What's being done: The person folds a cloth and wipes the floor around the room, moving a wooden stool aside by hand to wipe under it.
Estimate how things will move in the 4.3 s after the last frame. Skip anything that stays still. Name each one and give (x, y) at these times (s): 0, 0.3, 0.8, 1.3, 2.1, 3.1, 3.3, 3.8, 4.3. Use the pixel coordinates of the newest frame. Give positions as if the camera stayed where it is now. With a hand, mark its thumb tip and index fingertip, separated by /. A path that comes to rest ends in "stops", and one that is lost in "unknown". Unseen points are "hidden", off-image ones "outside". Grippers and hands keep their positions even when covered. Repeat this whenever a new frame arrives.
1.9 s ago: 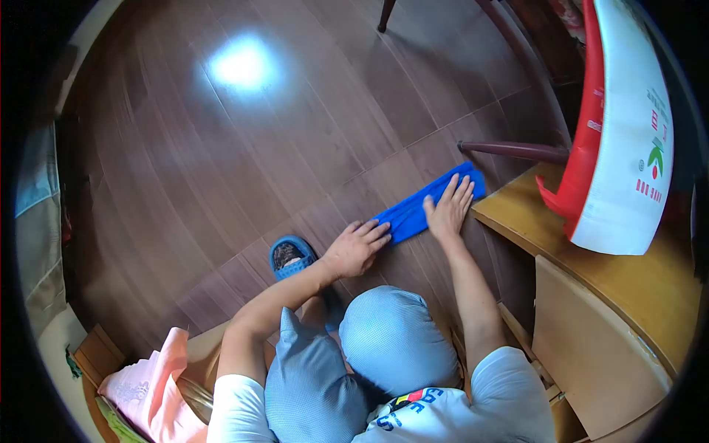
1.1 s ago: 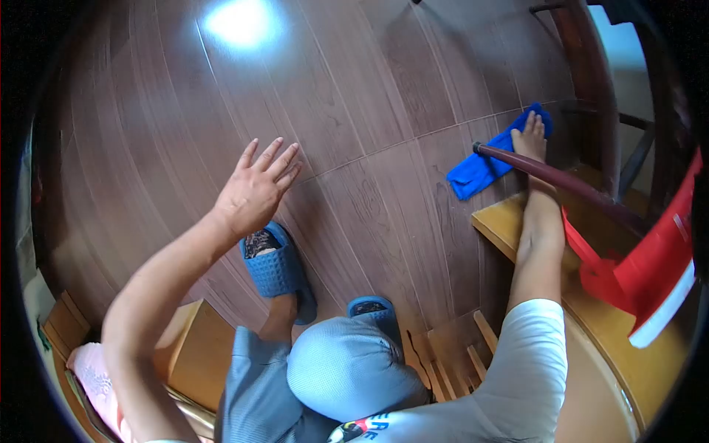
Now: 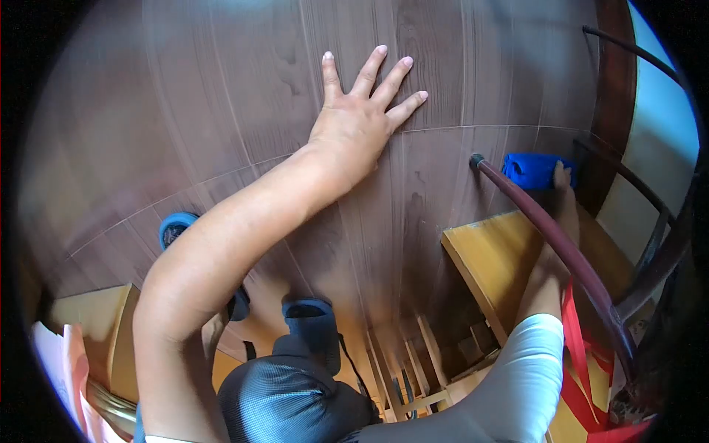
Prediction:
blue cloth: (537, 172) (527, 171) (478, 188) (345, 235) (347, 255) (264, 249) (211, 256) (136, 266) (185, 276)
left hand: (367, 156)/(424, 94) (368, 150)/(424, 91) (266, 204)/(297, 171) (142, 303)/(132, 274) (307, 261)/(330, 244) (261, 245)/(225, 202) (202, 247)/(165, 213) (129, 256)/(99, 254) (179, 276)/(141, 256)
right hand: (552, 168)/(568, 166) (538, 180)/(556, 178) (476, 191)/(508, 188) (348, 249)/(398, 238) (378, 257)/(400, 247) (289, 295)/(292, 279) (249, 301)/(241, 286) (195, 288)/(175, 280) (246, 309)/(231, 296)

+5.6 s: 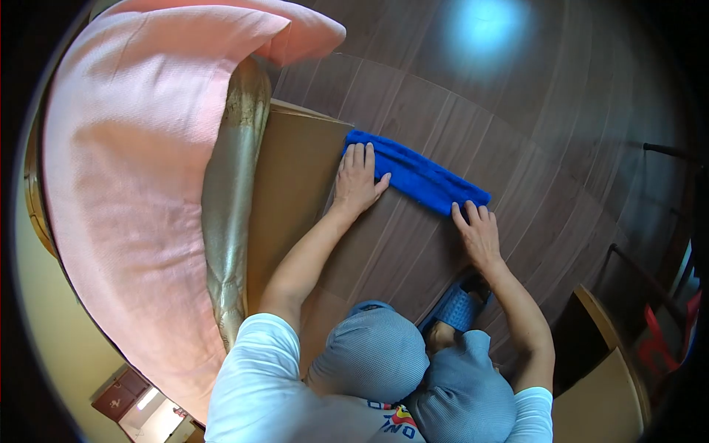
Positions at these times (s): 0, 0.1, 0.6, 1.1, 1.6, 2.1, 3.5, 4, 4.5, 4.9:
blue cloth: (418, 176) (415, 181) (392, 240) (502, 253) (508, 253) (543, 245) (542, 312) (546, 323) (516, 337) (516, 325)
left hand: (388, 175)/(367, 144) (383, 184)/(362, 154) (350, 271)/(339, 243) (437, 261)/(461, 256) (440, 257)/(465, 252) (485, 275)/(506, 264) (483, 261)/(519, 236) (488, 260)/(520, 236) (513, 336)/(529, 337) (504, 310)/(520, 311)
right hand: (466, 224)/(456, 204) (464, 228)/(454, 208) (442, 252)/(439, 247) (532, 278)/(535, 268) (499, 255)/(539, 256) (538, 245)/(576, 233) (571, 303)/(589, 307) (565, 329)/(570, 340) (521, 334)/(516, 356) (499, 346)/(516, 352)

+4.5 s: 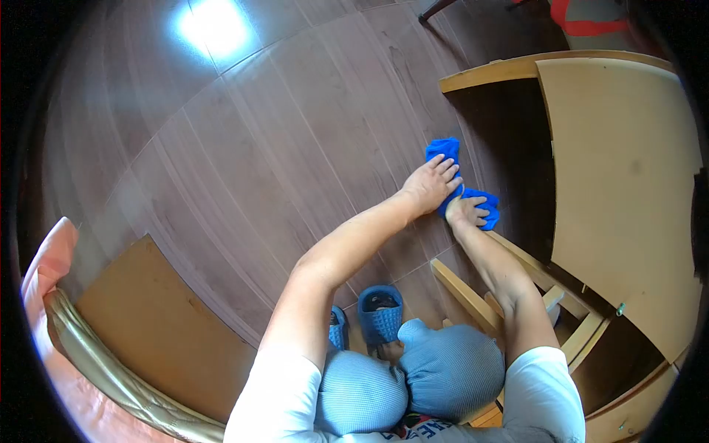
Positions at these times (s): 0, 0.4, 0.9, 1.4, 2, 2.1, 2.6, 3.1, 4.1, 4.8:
blue cloth: (456, 190) (434, 185) (369, 193) (337, 278) (327, 229) (328, 221) (317, 197) (321, 228) (325, 229) (326, 235)
left hand: (443, 197)/(461, 177) (393, 193)/(408, 174) (314, 199)/(327, 182) (289, 311)/(296, 297) (268, 235)/(274, 230) (277, 241)/(275, 226) (251, 227)/(254, 216) (257, 250)/(261, 240) (270, 248)/(269, 237) (270, 262)/(274, 251)
right hand: (460, 182)/(487, 201) (453, 217)/(478, 199) (415, 232)/(412, 210) (394, 272)/(380, 261) (390, 218)/(377, 213) (395, 214)/(381, 204) (393, 188)/(381, 173) (397, 222)/(383, 212) (394, 222)/(390, 211) (394, 240)/(391, 231)

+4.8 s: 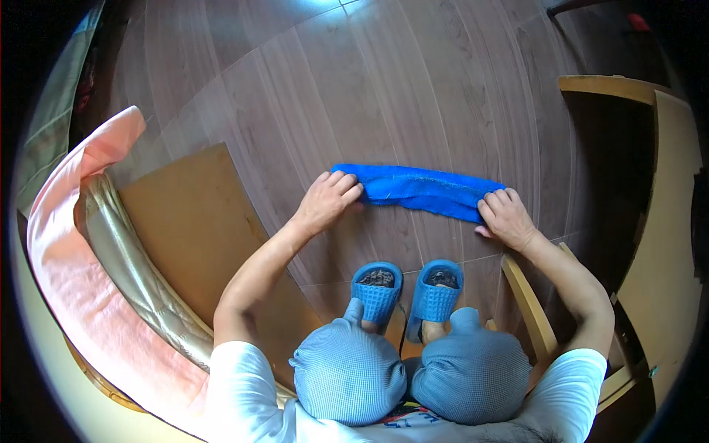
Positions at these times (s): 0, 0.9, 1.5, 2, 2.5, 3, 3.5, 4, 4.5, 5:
blue cloth: (419, 190) (423, 190) (414, 199) (419, 22) (431, 145) (430, 113) (436, 116) (457, 208) (484, 188) (449, 133)
left hand: (351, 200)/(359, 190) (348, 194)/(350, 186) (284, 187)/(285, 173) (278, 65)/(267, 56) (344, 214)/(349, 210) (349, 91)/(350, 71) (415, 132)/(440, 110) (439, 241)/(457, 218) (442, 235)/(461, 215) (453, 232)/(464, 197)
right hand: (483, 218)/(483, 208) (491, 214)/(490, 203) (571, 221)/(551, 208) (589, 117)/(580, 88) (504, 234)/(501, 225) (539, 132)/(538, 110) (445, 117)/(467, 86) (464, 228)/(474, 190) (494, 199)/(502, 161) (434, 146)/(418, 100)

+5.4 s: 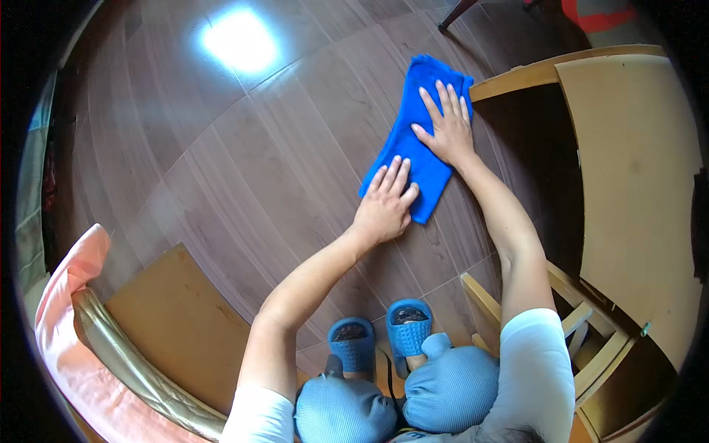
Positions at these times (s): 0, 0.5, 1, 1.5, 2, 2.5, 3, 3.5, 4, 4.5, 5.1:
blue cloth: (421, 142) (465, 192) (501, 202) (456, 223) (457, 218) (428, 226) (424, 243) (319, 217) (277, 290) (292, 306) (294, 305)
left hand: (407, 211)/(415, 187) (427, 261)/(445, 234) (345, 258)/(330, 223) (353, 276)/(333, 230) (355, 267)/(335, 229) (370, 251)/(378, 222) (416, 257)/(425, 217) (315, 222)/(277, 193) (277, 316)/(244, 309) (307, 332)/(278, 329) (249, 314)/(248, 310)
right hand: (414, 127)/(422, 89) (470, 173)/(482, 140) (516, 194)/(536, 203) (459, 213)/(491, 215) (462, 212)/(492, 215) (430, 241)/(467, 229) (398, 308)/(398, 287) (370, 286)/(350, 264) (331, 305)/(311, 294) (349, 318)/(329, 306) (332, 314)/(325, 299)

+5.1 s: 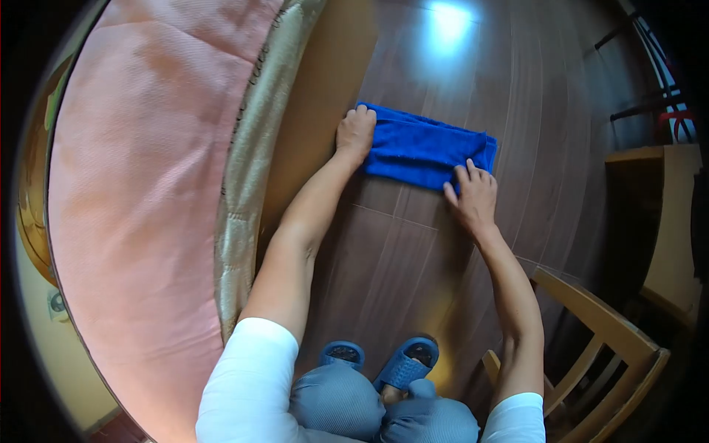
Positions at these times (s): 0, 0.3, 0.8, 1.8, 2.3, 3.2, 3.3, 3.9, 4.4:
blue cloth: (424, 148) (424, 151) (420, 146) (391, 271) (393, 259) (393, 260) (392, 262) (392, 271) (391, 272)
wooden stool: (582, 354) (582, 354) (582, 354) (582, 354) (577, 383) (632, 329) (645, 290) (659, 139) (660, 152)
left hand: (367, 120)/(368, 118) (373, 109)/(369, 108) (395, 136)/(394, 113) (372, 273)/(367, 243) (360, 250)/(349, 224) (362, 248)/(352, 224) (362, 249)/(352, 223) (382, 284)/(349, 228) (382, 286)/(355, 237)
right hand: (446, 186)/(457, 167) (480, 146)/(491, 144) (469, 169)/(474, 148) (422, 314)/(426, 288) outside/(522, 434) outside/(619, 415) unknown

